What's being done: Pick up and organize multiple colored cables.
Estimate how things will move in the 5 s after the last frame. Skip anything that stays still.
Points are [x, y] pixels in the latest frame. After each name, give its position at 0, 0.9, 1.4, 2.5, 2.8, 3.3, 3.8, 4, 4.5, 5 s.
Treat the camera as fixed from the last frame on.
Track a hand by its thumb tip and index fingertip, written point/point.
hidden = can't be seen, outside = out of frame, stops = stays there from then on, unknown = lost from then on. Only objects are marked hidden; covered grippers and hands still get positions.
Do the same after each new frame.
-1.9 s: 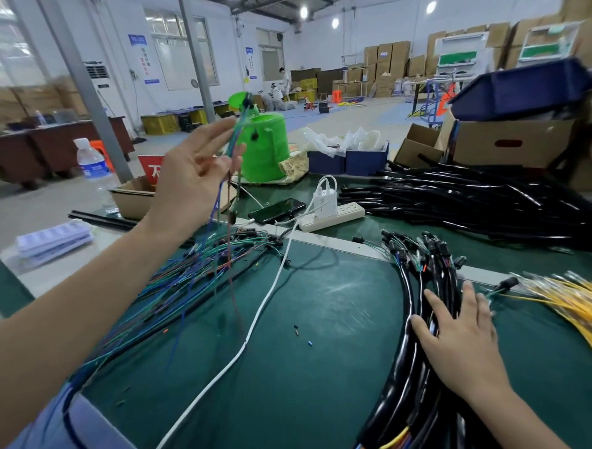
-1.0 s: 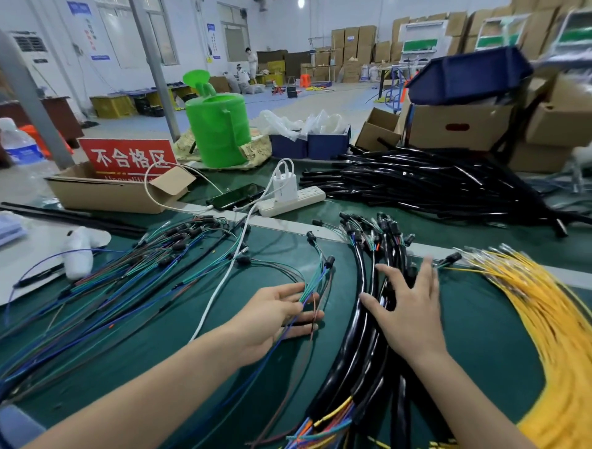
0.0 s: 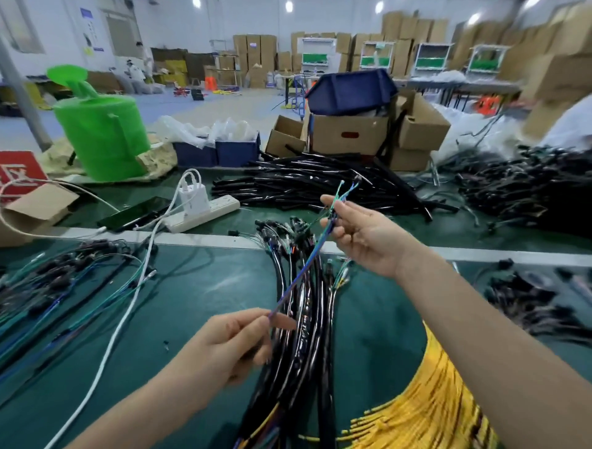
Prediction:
blue, green and brown wire bunch: [301, 273] [317, 285] [312, 279] [318, 284] [320, 282] [320, 282] [322, 282] [321, 281] [318, 279] [317, 277]
single yellow wire: hidden [451, 314] [453, 157] [358, 234] [334, 291] [330, 284] [330, 286] [330, 284] [321, 275] [321, 273]
red and black wire pair: hidden hidden hidden hidden hidden [488, 300] [481, 303] [478, 302] [493, 278] [460, 234]
left hand: [269, 322]/[296, 323] [309, 329]/[319, 345] [300, 327]/[311, 339] [294, 346]/[312, 348] [298, 350]/[311, 349] [294, 339]/[319, 336] [294, 341]/[317, 337] [295, 341]/[320, 336] [295, 336]/[317, 326] [296, 335]/[312, 326]
right hand: [331, 206]/[321, 202] [412, 264]/[410, 268] [519, 37]/[510, 37] [379, 196]/[367, 197] [445, 244]/[443, 257] [480, 286]/[481, 298] [467, 293]/[471, 302] [462, 293]/[474, 299] [491, 249]/[490, 256] [478, 202]/[488, 195]

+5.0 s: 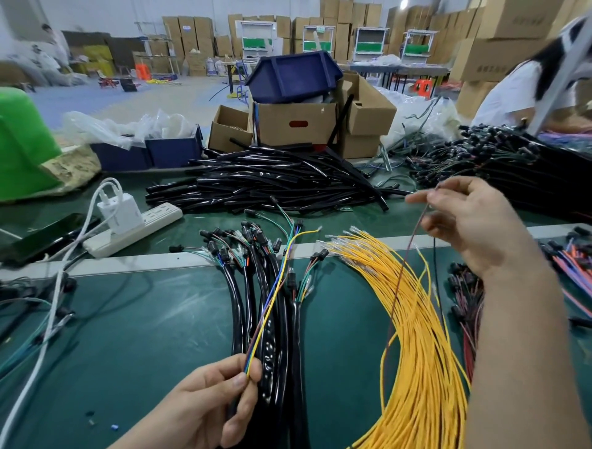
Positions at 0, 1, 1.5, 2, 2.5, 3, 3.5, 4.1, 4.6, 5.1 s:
blue, green and brown wire bunch: [271, 296] [267, 304] [268, 295] [259, 296] [271, 299] [276, 298] [273, 299] [260, 305] [252, 289] [264, 288]
single yellow wire: [275, 292] [258, 304] [260, 295] [251, 296] [275, 292] [279, 296] [279, 293] [255, 319] [249, 283] [260, 282]
red and black wire pair: [418, 227] [302, 241] [422, 169] [324, 242] [312, 265] [311, 264] [303, 269] [269, 284] [251, 274] [261, 272]
left hand: [254, 370]/[270, 360] [259, 376]/[258, 371] [253, 370]/[263, 370] [250, 359]/[258, 362] [256, 372]/[278, 349] [259, 371]/[279, 361] [253, 365]/[279, 348] [232, 358]/[233, 386] [219, 347]/[230, 360] [230, 341]/[240, 360]
right hand: [432, 191]/[442, 183] [302, 191]/[291, 207] unknown

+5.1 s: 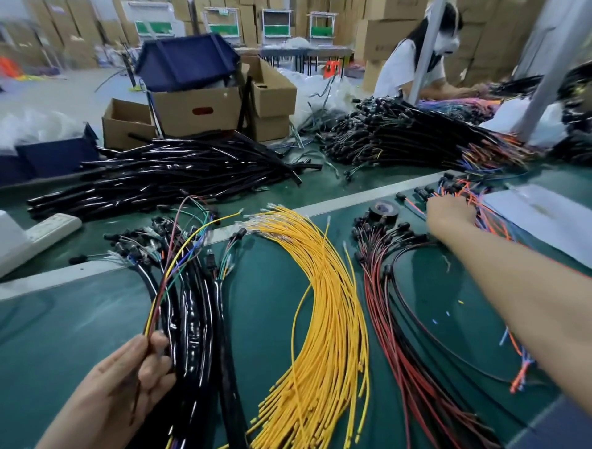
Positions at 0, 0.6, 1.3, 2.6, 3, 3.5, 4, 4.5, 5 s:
blue, green and brown wire bunch: [176, 273] [174, 273] [184, 282] [197, 261] [203, 271] [199, 276] stops
single yellow wire: [170, 268] [168, 270] [174, 278] [200, 265] [207, 270] [203, 274] stops
red and black wire pair: [169, 259] [168, 260] [171, 259] [211, 270] [215, 267] [211, 272] [210, 275] [211, 271] [210, 276]
orange and blue wire pair: [490, 250] [477, 246] [191, 228] [216, 265] [224, 278] [220, 280] [219, 280] [219, 276] [221, 282]
left hand: [144, 331]/[163, 347] [144, 332]/[184, 323] [172, 342]/[186, 353] [134, 340]/[139, 367] [81, 332]/[83, 318] [84, 331]/[90, 301] [87, 333]/[95, 329] [89, 330]/[103, 326] [100, 332]/[107, 314]
right hand: [447, 215]/[442, 211] [441, 200]/[441, 193] [218, 157]/[211, 165] [109, 351]/[117, 337] [129, 318]/[118, 310] [126, 322]/[113, 318] [129, 329]/[129, 329] [124, 329]/[108, 316] [121, 319]/[129, 323]

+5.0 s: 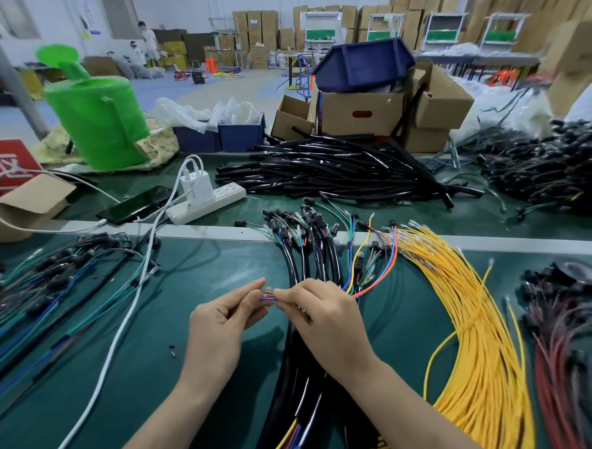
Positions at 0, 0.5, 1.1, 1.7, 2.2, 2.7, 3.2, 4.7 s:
blue, green and brown wire bunch: [348, 276] [355, 276] [360, 258] [363, 260] [366, 259] [360, 259] [355, 264] [359, 271]
single yellow wire: [352, 278] [358, 276] [359, 262] [363, 264] [368, 259] [364, 256] [360, 262] [361, 271]
orange and blue wire pair: [366, 290] [373, 296] [380, 293] [384, 292] [389, 297] [395, 290] [385, 296] [384, 299]
black plastic sleeve tube: hidden hidden [337, 178] [339, 173] [234, 60] [166, 353] [165, 358] [156, 365]
left hand: [258, 293]/[264, 280] [262, 266]/[274, 261] [291, 190]/[294, 184] [306, 162]/[300, 162] [236, 49]/[259, 52] [279, 278]/[286, 267] [276, 283]/[283, 272] [270, 301]/[272, 300]
right hand: [278, 290]/[279, 294] [289, 289]/[289, 292] [287, 301]/[292, 298] [293, 286]/[292, 287] [300, 284]/[301, 286] [307, 278]/[298, 266] [305, 284]/[294, 277] [300, 305]/[290, 302]

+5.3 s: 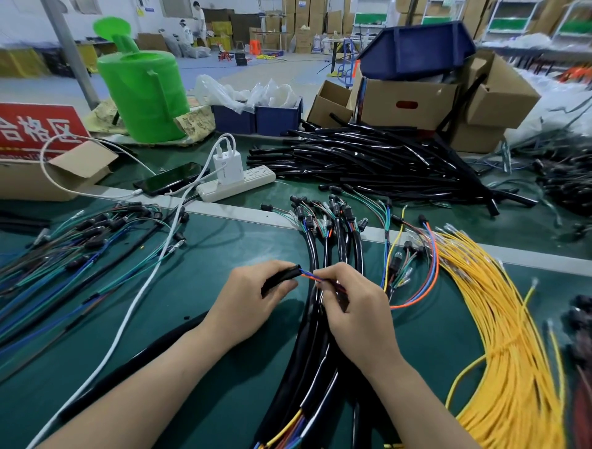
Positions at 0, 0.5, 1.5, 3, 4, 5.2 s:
black plastic sleeve tube: [176, 335] [178, 335] [173, 336] [173, 349] [172, 346] [167, 356]
left hand: [296, 283]/[298, 270] [298, 286]/[301, 273] [301, 291]/[304, 278] [305, 293]/[302, 290] [305, 299]/[308, 284] [311, 309]/[310, 297]
right hand: [323, 283]/[315, 278] [324, 286]/[314, 282] [329, 293]/[324, 291] [314, 297]/[307, 293] [315, 295]/[306, 292] [311, 301]/[305, 293]

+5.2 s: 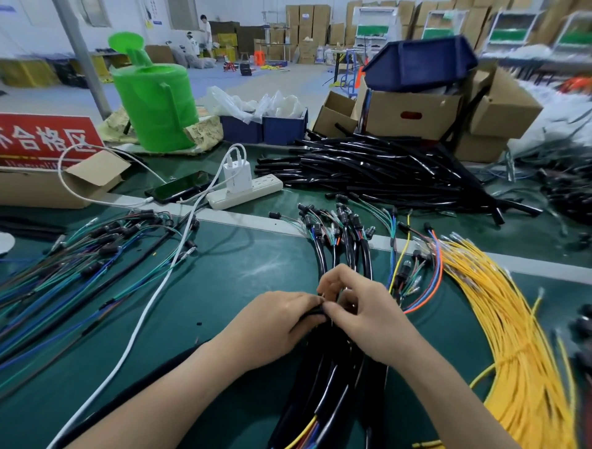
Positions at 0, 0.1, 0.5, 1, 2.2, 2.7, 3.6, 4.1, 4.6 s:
blue, green and brown wire bunch: [390, 273] [391, 271] [393, 276] [393, 258] hidden [413, 258] [400, 273] [409, 260] hidden
single yellow wire: [396, 273] [398, 271] [400, 277] [406, 264] hidden hidden [400, 275] [414, 265] hidden
red and black wire pair: hidden hidden hidden hidden hidden hidden [397, 271] [406, 258] hidden
orange and blue wire pair: [421, 304] [424, 300] [426, 300] [418, 271] hidden [411, 253] [401, 267] [407, 255] hidden
black plastic sleeve tube: [185, 356] [189, 351] [189, 363] hidden hidden hidden [197, 358] [218, 339] [254, 368]
left hand: [325, 313]/[322, 301] [325, 311]/[321, 305] [335, 320]/[331, 315] [346, 313]/[340, 309] [391, 262]/[375, 257] [401, 273]/[364, 265] [383, 278]/[354, 283] [389, 262]/[354, 274] [435, 288]/[414, 308]
right hand: [324, 305]/[319, 297] [325, 300]/[318, 291] [336, 306]/[309, 288] [343, 275]/[333, 263] [401, 219]/[388, 277] [445, 210]/[499, 276] [400, 221]/[420, 242] [432, 233]/[417, 259] [406, 219]/[410, 234]

